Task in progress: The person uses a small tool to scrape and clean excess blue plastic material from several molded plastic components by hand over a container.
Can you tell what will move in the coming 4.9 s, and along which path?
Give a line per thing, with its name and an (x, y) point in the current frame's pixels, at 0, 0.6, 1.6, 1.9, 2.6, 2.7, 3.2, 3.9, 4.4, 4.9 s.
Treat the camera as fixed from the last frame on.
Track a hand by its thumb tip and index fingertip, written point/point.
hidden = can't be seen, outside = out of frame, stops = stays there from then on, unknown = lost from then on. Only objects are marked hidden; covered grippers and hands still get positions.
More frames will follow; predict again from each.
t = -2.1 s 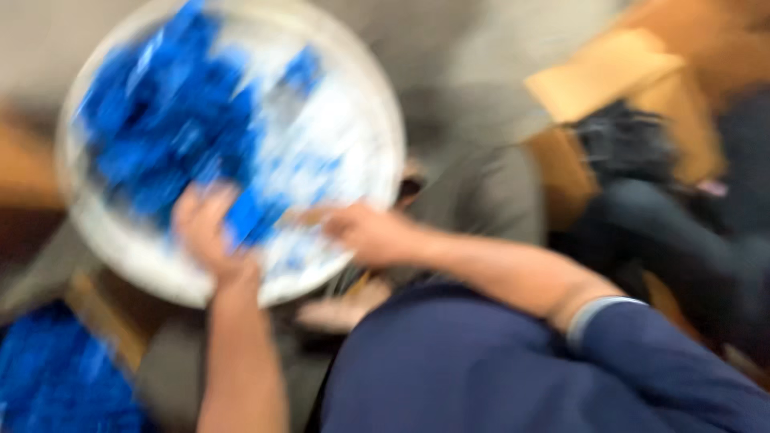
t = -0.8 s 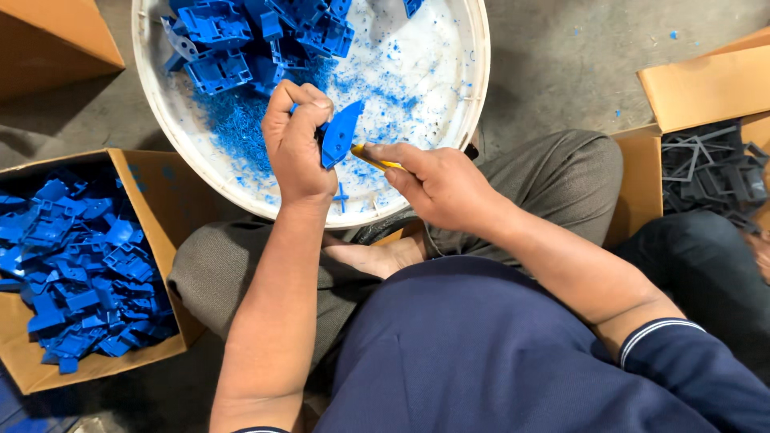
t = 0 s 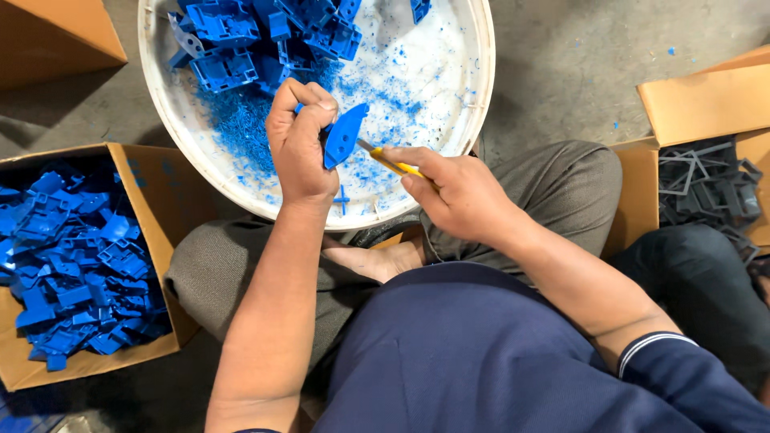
yellow utility knife: (391, 161) (393, 136) (392, 155) (385, 146) (385, 148) (392, 153) (410, 120) (402, 170) (397, 173) (395, 160)
blue molded plastic part: (342, 135) (353, 120) (344, 131) (349, 130) (349, 128) (348, 126) (372, 134) (371, 157) (374, 161) (373, 149)
left hand: (326, 106)/(319, 117) (340, 98)/(336, 92) (329, 104)/(324, 115) (330, 104)/(330, 116) (331, 100)/(328, 120) (329, 95)/(325, 118) (332, 96)/(365, 99) (400, 199)/(389, 141) (396, 196)/(392, 150) (413, 177)/(388, 140)
right hand: (402, 181)/(385, 152) (406, 159)/(393, 124) (398, 171)/(384, 140) (399, 167)/(383, 141) (398, 171)/(382, 144) (403, 168)/(390, 140) (403, 128)/(405, 146) (414, 179)/(407, 158) (408, 184)/(407, 160) (413, 174)/(406, 152)

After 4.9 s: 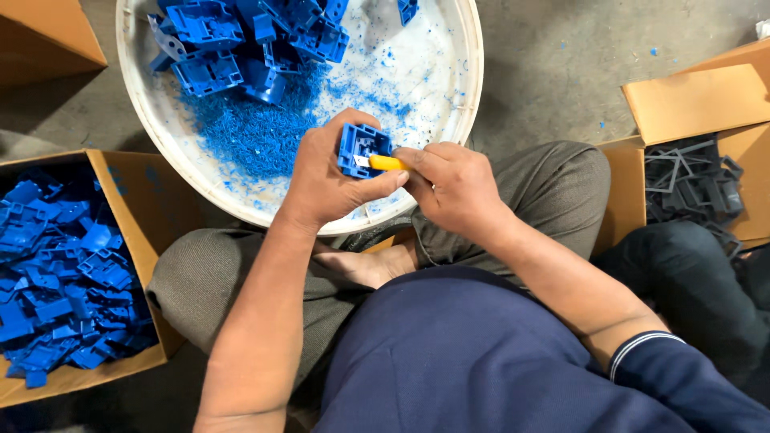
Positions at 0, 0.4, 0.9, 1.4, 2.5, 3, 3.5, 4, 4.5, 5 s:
yellow utility knife: (387, 162) (388, 162) (389, 153) (400, 162) (396, 163) (404, 159) (401, 160) (394, 157) stops
left hand: (406, 180)/(380, 142) (405, 178)/(377, 138) (413, 165)/(372, 132) (404, 183)/(376, 138) (402, 185)/(376, 140) (391, 168)/(370, 130) (389, 172)/(377, 137) (404, 174)/(375, 137) (407, 168)/(371, 132) (407, 164)/(374, 131)

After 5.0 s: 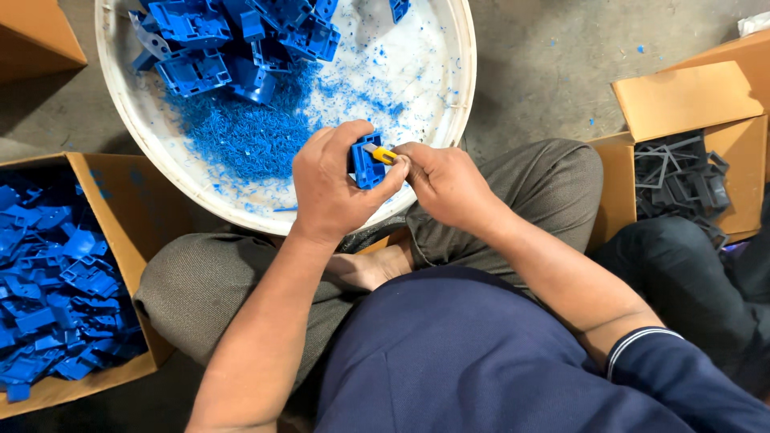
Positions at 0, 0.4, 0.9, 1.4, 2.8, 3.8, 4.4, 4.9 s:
yellow utility knife: (385, 155) (385, 161) (396, 159) (392, 160) (397, 174) (392, 178) (393, 168) (386, 182)
left hand: (404, 162)/(370, 129) (402, 171)/(372, 137) (405, 178)/(372, 136) (407, 180)/(373, 139) (392, 196)/(384, 152) (397, 200)/(386, 152) (392, 191)/(379, 145) (393, 200)/(383, 153)
right hand: (401, 164)/(392, 156) (402, 171)/(394, 168) (408, 168)/(395, 148) (410, 176)/(392, 144) (405, 186)/(401, 161) (404, 188)/(398, 164) (401, 178)/(397, 164) (400, 187)/(398, 175)

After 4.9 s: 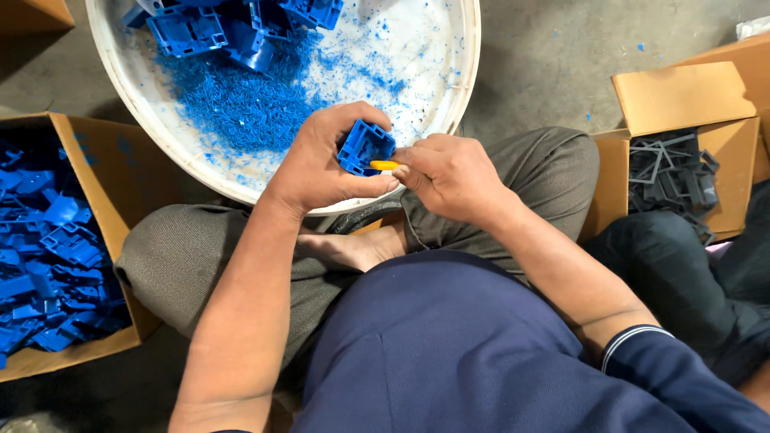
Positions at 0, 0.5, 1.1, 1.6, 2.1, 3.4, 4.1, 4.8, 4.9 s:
yellow utility knife: (386, 165) (393, 155) (422, 159) (457, 141) (444, 136) (385, 133) (383, 164) (397, 156) (392, 156)
blue molded plastic part: (366, 149) (364, 146) (378, 156) (388, 168) (387, 169) (350, 170) (345, 187) (323, 179) (327, 179)
left hand: (394, 183)/(385, 134) (400, 187)/(383, 129) (412, 193)/(385, 133) (415, 191)/(384, 144) (416, 192)/(382, 140) (366, 180)/(333, 151) (347, 188)/(338, 170) (348, 189)/(319, 155) (349, 191)/(326, 156)
right hand: (401, 170)/(399, 158) (404, 163)/(402, 151) (433, 163)/(421, 159) (454, 153)/(441, 149) (437, 152)/(424, 147) (387, 153)/(370, 151) (384, 168)/(382, 158) (401, 161)/(385, 147) (395, 166)/(383, 151)

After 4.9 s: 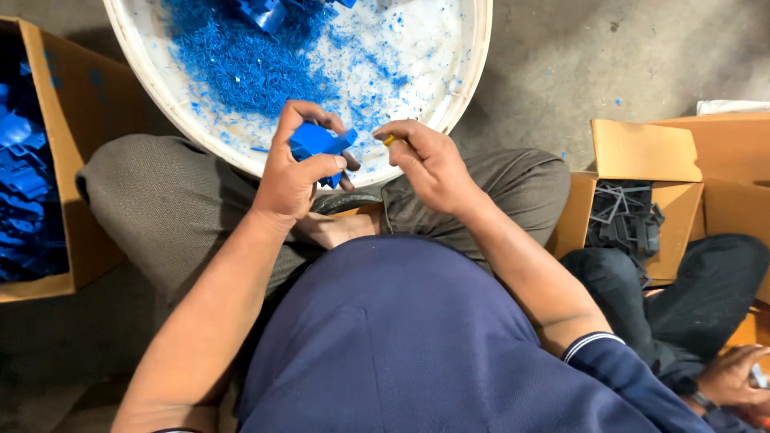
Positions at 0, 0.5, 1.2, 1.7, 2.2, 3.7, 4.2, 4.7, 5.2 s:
yellow utility knife: (389, 140) (388, 155) (390, 158) (388, 158) (389, 156) (413, 146) (430, 114) (404, 122) (478, 10)
blue molded plastic part: (319, 147) (332, 157) (329, 156) (342, 164) (343, 163) (254, 163) outside hidden hidden
left hand: (339, 164)/(322, 123) (347, 169)/(334, 144) (351, 167)/(336, 143) (349, 171)/(354, 146) (350, 167)/(354, 146) (283, 156)/(261, 131) outside (241, 93)/(231, 82) (391, 149)/(379, 118)
right hand: (389, 150)/(381, 133) (361, 169)/(382, 150) (364, 168)/(390, 161) (363, 173)/(385, 166) (365, 170)/(388, 163) (402, 153)/(414, 148) (410, 115)/(413, 119) (394, 121)/(410, 121) (450, 10)/outside

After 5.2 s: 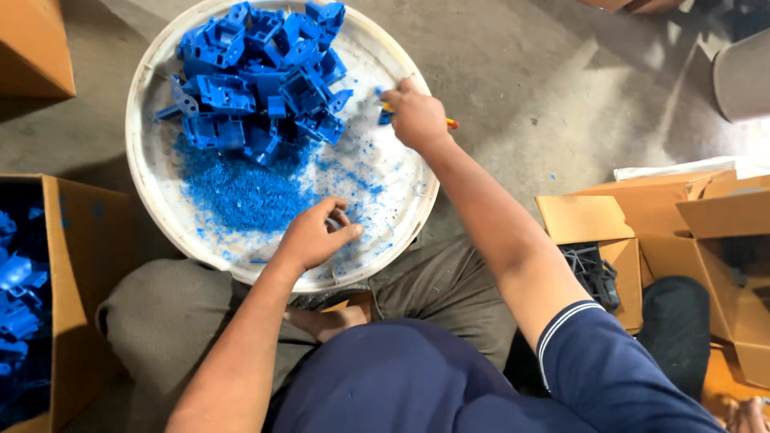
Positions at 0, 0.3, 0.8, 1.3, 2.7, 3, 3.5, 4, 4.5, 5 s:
yellow utility knife: (419, 117) (395, 179) (368, 221) (352, 238) (350, 249) (351, 252) (352, 266) (366, 233) (358, 234) (359, 236)
blue molded plastic part: (387, 113) (362, 179) (343, 243) (333, 259) (340, 259) (339, 258) (339, 254) (349, 239) (347, 245) (348, 246)
left hand: (360, 230)/(348, 204) (354, 211)/(337, 175) (321, 231)/(328, 218) (320, 228)/(327, 233) (325, 225)/(319, 230) (323, 225)/(317, 230) (320, 220)/(314, 225) (315, 209)/(324, 225) (317, 210)/(323, 221) (323, 211)/(326, 227)
right hand: (397, 117)/(384, 101) (370, 171)/(375, 165) (370, 223)/(355, 212) (355, 243)/(340, 232) (327, 288)/(352, 250) (328, 286)/(354, 254) (328, 278)/(362, 267) (345, 244)/(353, 235) (333, 258)/(357, 234) (333, 257)/(356, 236)

